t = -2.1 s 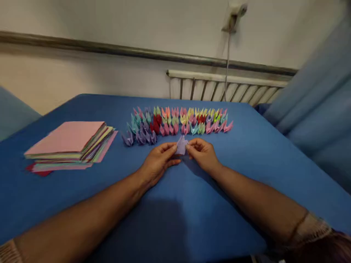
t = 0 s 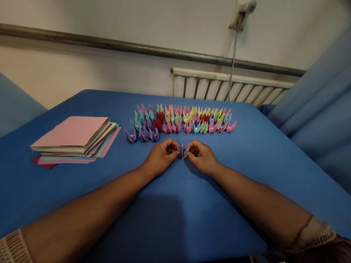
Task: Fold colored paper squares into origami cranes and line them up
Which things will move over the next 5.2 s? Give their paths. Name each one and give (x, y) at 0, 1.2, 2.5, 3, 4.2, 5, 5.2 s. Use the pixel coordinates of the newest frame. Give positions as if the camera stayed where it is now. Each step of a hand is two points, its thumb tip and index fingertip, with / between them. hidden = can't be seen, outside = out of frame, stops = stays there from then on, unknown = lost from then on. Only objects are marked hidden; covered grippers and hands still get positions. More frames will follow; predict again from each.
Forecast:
left hand: (181, 153)/(179, 151) (179, 153)/(180, 153) (171, 153)/(172, 155) (172, 154)/(172, 156) (177, 152)/(177, 151) (174, 150)/(174, 146) (183, 156)/(177, 156)

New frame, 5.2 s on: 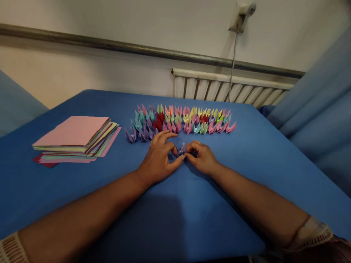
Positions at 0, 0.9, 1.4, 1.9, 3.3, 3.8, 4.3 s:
purple origami crane: (182, 151) (182, 152) (180, 154) (181, 150) (163, 138) stops
left hand: (182, 156)/(176, 156) (180, 157)/(181, 159) (169, 140)/(167, 149) (191, 181)/(180, 189) (191, 181)/(180, 184) stops
right hand: (186, 154)/(188, 155) (186, 154)/(188, 157) (186, 154)/(186, 156) (186, 151)/(188, 152) (170, 142)/(171, 139) stops

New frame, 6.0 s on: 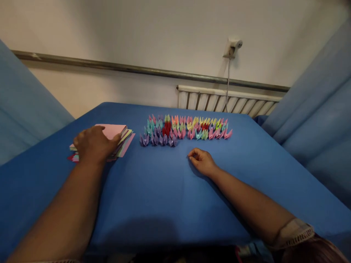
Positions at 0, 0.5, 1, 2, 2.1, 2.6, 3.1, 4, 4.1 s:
pink paper square: (102, 134) (96, 134) (107, 130) (186, 174) (185, 174) (188, 154) (187, 177) (189, 162) (191, 163)
left hand: (120, 135)/(107, 132) (111, 143)/(109, 146) (116, 136)/(109, 140) (179, 160)/(174, 156) (179, 159)/(173, 155) (178, 163)/(176, 160) (180, 167)/(180, 164) (184, 177)/(189, 170) (183, 176)/(189, 169)
right hand: (191, 158)/(188, 157) (191, 163)/(189, 163) (191, 163)/(188, 163) (198, 150)/(190, 157) (192, 160)/(188, 159) (200, 152)/(198, 147) (201, 167)/(198, 158) (202, 160)/(200, 155) (202, 159)/(199, 155)

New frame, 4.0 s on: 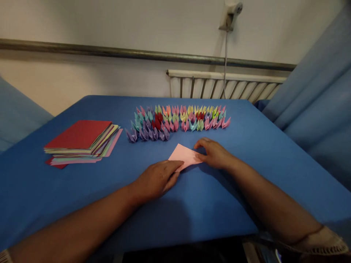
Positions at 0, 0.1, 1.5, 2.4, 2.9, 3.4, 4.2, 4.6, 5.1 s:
pink paper square: (182, 158) (184, 159) (183, 158) (183, 166) (184, 165) (184, 165) (181, 161) (175, 159) (174, 159)
left hand: (178, 175)/(183, 166) (176, 174)/(183, 165) (171, 168)/(176, 155) (175, 166)/(175, 170) (175, 166)/(175, 170) (175, 167)/(175, 170) (172, 160)/(171, 163) (168, 160)/(169, 152) (173, 207)/(165, 172)
right hand: (197, 155)/(195, 149) (197, 153)/(194, 149) (195, 163)/(194, 155) (190, 162)/(196, 168) (190, 162)/(196, 168) (191, 162)/(196, 168) (190, 160)/(185, 154) (181, 183)/(174, 167) (181, 183)/(173, 169)

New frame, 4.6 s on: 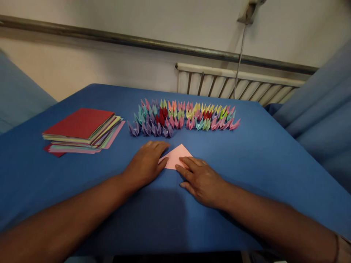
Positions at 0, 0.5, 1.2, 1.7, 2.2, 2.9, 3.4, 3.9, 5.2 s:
pink paper square: (178, 158) (176, 158) (183, 159) (180, 158) (176, 159) (184, 155) (183, 159) (184, 158) (195, 169)
left hand: (170, 158)/(172, 150) (171, 209)/(166, 171) (183, 199)/(185, 162) (182, 202)/(189, 168) (153, 195)/(146, 166) (190, 189)/(185, 153) (184, 175)/(182, 152) (179, 165)/(183, 147) (184, 179)/(196, 176)
right hand: (181, 184)/(175, 166) (182, 185)/(174, 168) (199, 184)/(193, 172) (189, 186)/(183, 162) (182, 194)/(178, 166) (180, 194)/(178, 165) (190, 169)/(193, 153) (194, 169)/(192, 170) (211, 160)/(201, 151)

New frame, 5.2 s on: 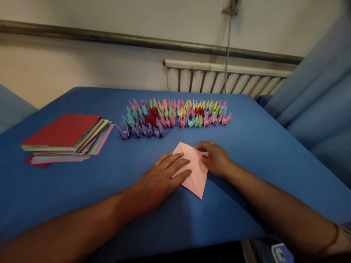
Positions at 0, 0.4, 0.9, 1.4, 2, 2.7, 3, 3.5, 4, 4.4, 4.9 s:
pink paper square: (189, 167) (184, 155) (183, 154) (183, 155) (183, 155) (182, 165) (184, 176) (183, 181) (185, 180) (188, 169) (190, 168)
left hand: (179, 179)/(190, 174) (178, 166)/(176, 169) (176, 162)/(177, 148) (176, 164)/(177, 149) (174, 165)/(176, 148) (178, 167)/(176, 168) (182, 171)/(178, 176) (182, 173)/(174, 178) (182, 175)/(177, 178) (177, 163)/(171, 168) (174, 157)/(169, 160)
right hand: (205, 157)/(195, 149) (201, 152)/(197, 155) (192, 159)/(197, 147) (193, 162)/(195, 153) (196, 157)/(196, 143) (187, 170)/(185, 161) (184, 170)/(190, 175) (182, 174)/(189, 178) (184, 170)/(190, 176) (190, 159)/(188, 162) (191, 156)/(197, 163)

